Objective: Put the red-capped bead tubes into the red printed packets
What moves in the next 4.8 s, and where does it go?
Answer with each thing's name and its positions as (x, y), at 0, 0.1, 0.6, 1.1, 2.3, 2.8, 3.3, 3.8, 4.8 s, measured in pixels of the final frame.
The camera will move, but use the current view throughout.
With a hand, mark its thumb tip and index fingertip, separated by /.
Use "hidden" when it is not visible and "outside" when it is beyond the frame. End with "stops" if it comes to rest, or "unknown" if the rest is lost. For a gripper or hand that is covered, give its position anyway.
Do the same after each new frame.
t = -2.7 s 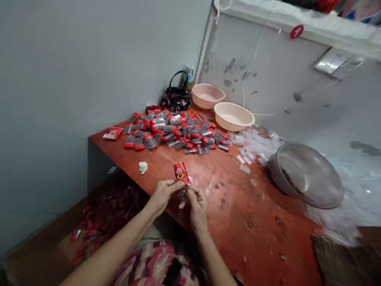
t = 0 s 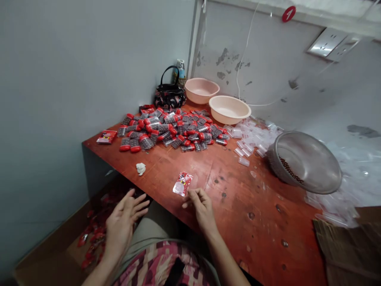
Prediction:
red printed packet: (182, 184) (182, 184) (187, 182) (175, 185) (174, 174) (177, 172) (180, 171) (178, 177) hidden
left hand: (136, 198)/(136, 190) (164, 195)/(162, 184) (182, 186)/(186, 177) (176, 185)/(178, 189) (176, 174)/(178, 177) (181, 179)/(183, 184) (183, 180)/(185, 184) (184, 185)/(185, 189) (183, 186)/(186, 180)
right hand: (192, 191)/(189, 197) (196, 191)/(193, 196) (193, 185)/(195, 180) (184, 169)/(185, 166) (188, 192)/(183, 192) (189, 191)/(183, 193) (189, 189)/(185, 188) (188, 191)/(189, 188) (196, 186)/(194, 186)

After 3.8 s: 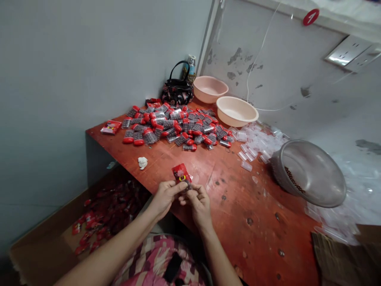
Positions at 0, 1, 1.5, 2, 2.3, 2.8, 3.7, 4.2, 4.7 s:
red printed packet: hidden (185, 182) (180, 182) (168, 180) (161, 171) (171, 173) (179, 172) (184, 173) (180, 173)
red-capped bead tube: hidden hidden hidden hidden (193, 158) (181, 187) (186, 186) (187, 185) (183, 183)
left hand: (186, 184)/(187, 188) (184, 184)/(188, 179) (182, 182)/(185, 182) (170, 178)/(169, 182) (160, 170)/(160, 170) (172, 171)/(172, 171) (183, 178)/(184, 179) (187, 181)/(188, 184) (184, 182)/(185, 182)
right hand: (190, 190)/(191, 187) (197, 186)/(195, 186) (185, 177)/(186, 172) (186, 142)/(196, 141) (191, 158)/(193, 158) (180, 192)/(183, 185) (183, 191)/(187, 187) (186, 189)/(188, 189) (186, 192)/(187, 187)

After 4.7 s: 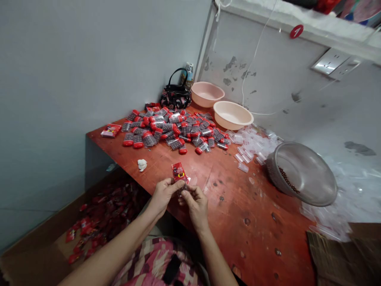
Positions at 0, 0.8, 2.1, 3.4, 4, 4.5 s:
red printed packet: (180, 185) (180, 185) (172, 184) (181, 173) (181, 176) (180, 173)
red-capped bead tube: (202, 147) (202, 147) (202, 148) (186, 192) (185, 193) (183, 188)
left hand: (183, 183)/(184, 183) (158, 193)/(159, 184) (174, 181)/(170, 188) (185, 179)/(185, 183) (186, 181)/(188, 187) (182, 179)/(184, 183)
right hand: (185, 192)/(186, 188) (198, 185)/(196, 191) (205, 148)/(200, 145) (189, 191)/(185, 190) (189, 189)/(185, 192) (185, 190)/(183, 190)

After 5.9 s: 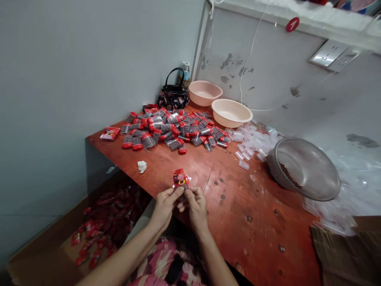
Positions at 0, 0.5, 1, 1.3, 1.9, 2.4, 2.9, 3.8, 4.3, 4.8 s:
red printed packet: (180, 180) (162, 185) hidden hidden hidden hidden hidden hidden hidden hidden
red-capped bead tube: (182, 186) (166, 191) hidden hidden hidden hidden hidden hidden hidden hidden
red printed packet: (182, 183) (182, 183) (182, 183) (185, 184) (175, 183) (154, 182) (151, 176) (169, 172) stops
red-capped bead tube: hidden hidden hidden hidden hidden hidden (183, 160) (177, 188) (177, 184) (175, 184)
left hand: (182, 188)/(184, 194) (166, 193)/(169, 197) (179, 193)/(181, 179) (181, 186)/(186, 180) (173, 182)/(176, 184) (157, 184)/(157, 189) (152, 174)/(152, 174) (174, 177)/(175, 178) (176, 179)/(178, 184) (173, 180)/(176, 184)
right hand: (188, 191)/(186, 192) (171, 193)/(177, 192) (194, 189)/(192, 191) (194, 187)/(194, 186) (180, 177)/(183, 172) (186, 149)/(179, 144) (183, 162)/(181, 162) (175, 192)/(176, 189) (176, 188)/(178, 187) (181, 190)/(182, 183)

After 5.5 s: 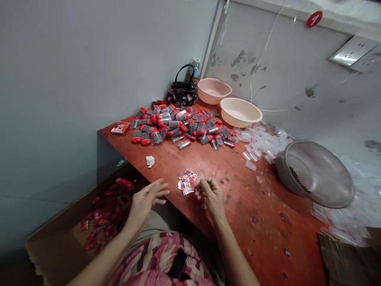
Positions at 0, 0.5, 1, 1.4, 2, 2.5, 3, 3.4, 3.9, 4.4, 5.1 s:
red printed packet: (188, 183) (191, 179) (187, 180) (180, 178) (178, 171) (187, 170) (188, 170) (191, 173) (178, 178) hidden hidden
red-capped bead tube: hidden hidden hidden hidden (189, 183) (193, 187) (191, 185) (192, 183) (181, 186) hidden hidden
left hand: (159, 185)/(163, 178) (187, 186)/(193, 179) (187, 181)/(187, 185) (181, 175)/(180, 181) (175, 169)/(176, 168) (187, 173)/(188, 173) (191, 178)/(192, 182) (193, 181)/(194, 187) (183, 186)/(186, 190) (184, 188)/(182, 176) (190, 182)/(190, 176)
right hand: (202, 181)/(201, 185) (199, 182)/(199, 179) (197, 166)/(198, 165) (218, 138)/(221, 139) (189, 190)/(190, 189) (190, 192)/(191, 188) (190, 190)/(192, 190) (192, 187)/(192, 188) (187, 187)/(188, 187) (205, 184)/(203, 190) (194, 176)/(197, 169)

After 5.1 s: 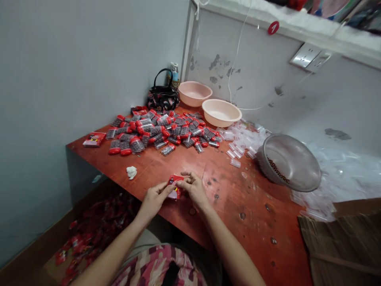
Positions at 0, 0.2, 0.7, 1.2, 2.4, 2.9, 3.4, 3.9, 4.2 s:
red printed packet: (175, 187) (171, 186) (159, 180) (163, 179) (167, 180) (138, 190) hidden hidden hidden
red-capped bead tube: (198, 146) (198, 146) (197, 148) (175, 194) (172, 194) (146, 192) hidden hidden hidden
red printed packet: hidden hidden (173, 187) (173, 187) (173, 187) (173, 187) (173, 187) (174, 187) (164, 189)
left hand: (175, 190)/(175, 182) (172, 187)/(172, 191) (161, 180)/(161, 185) (166, 179)/(166, 180) (171, 185)/(174, 191) (143, 197)/(150, 196) (177, 188)/(176, 181) (172, 189)/(173, 180) (164, 189)/(164, 196)
right hand: (179, 182)/(182, 174) (176, 176)/(178, 171) (197, 152)/(196, 154) (176, 200)/(174, 202) (178, 195)/(175, 192) (173, 194)/(175, 193) (189, 191)/(188, 196) (178, 181)/(180, 173) (169, 160)/(172, 165)

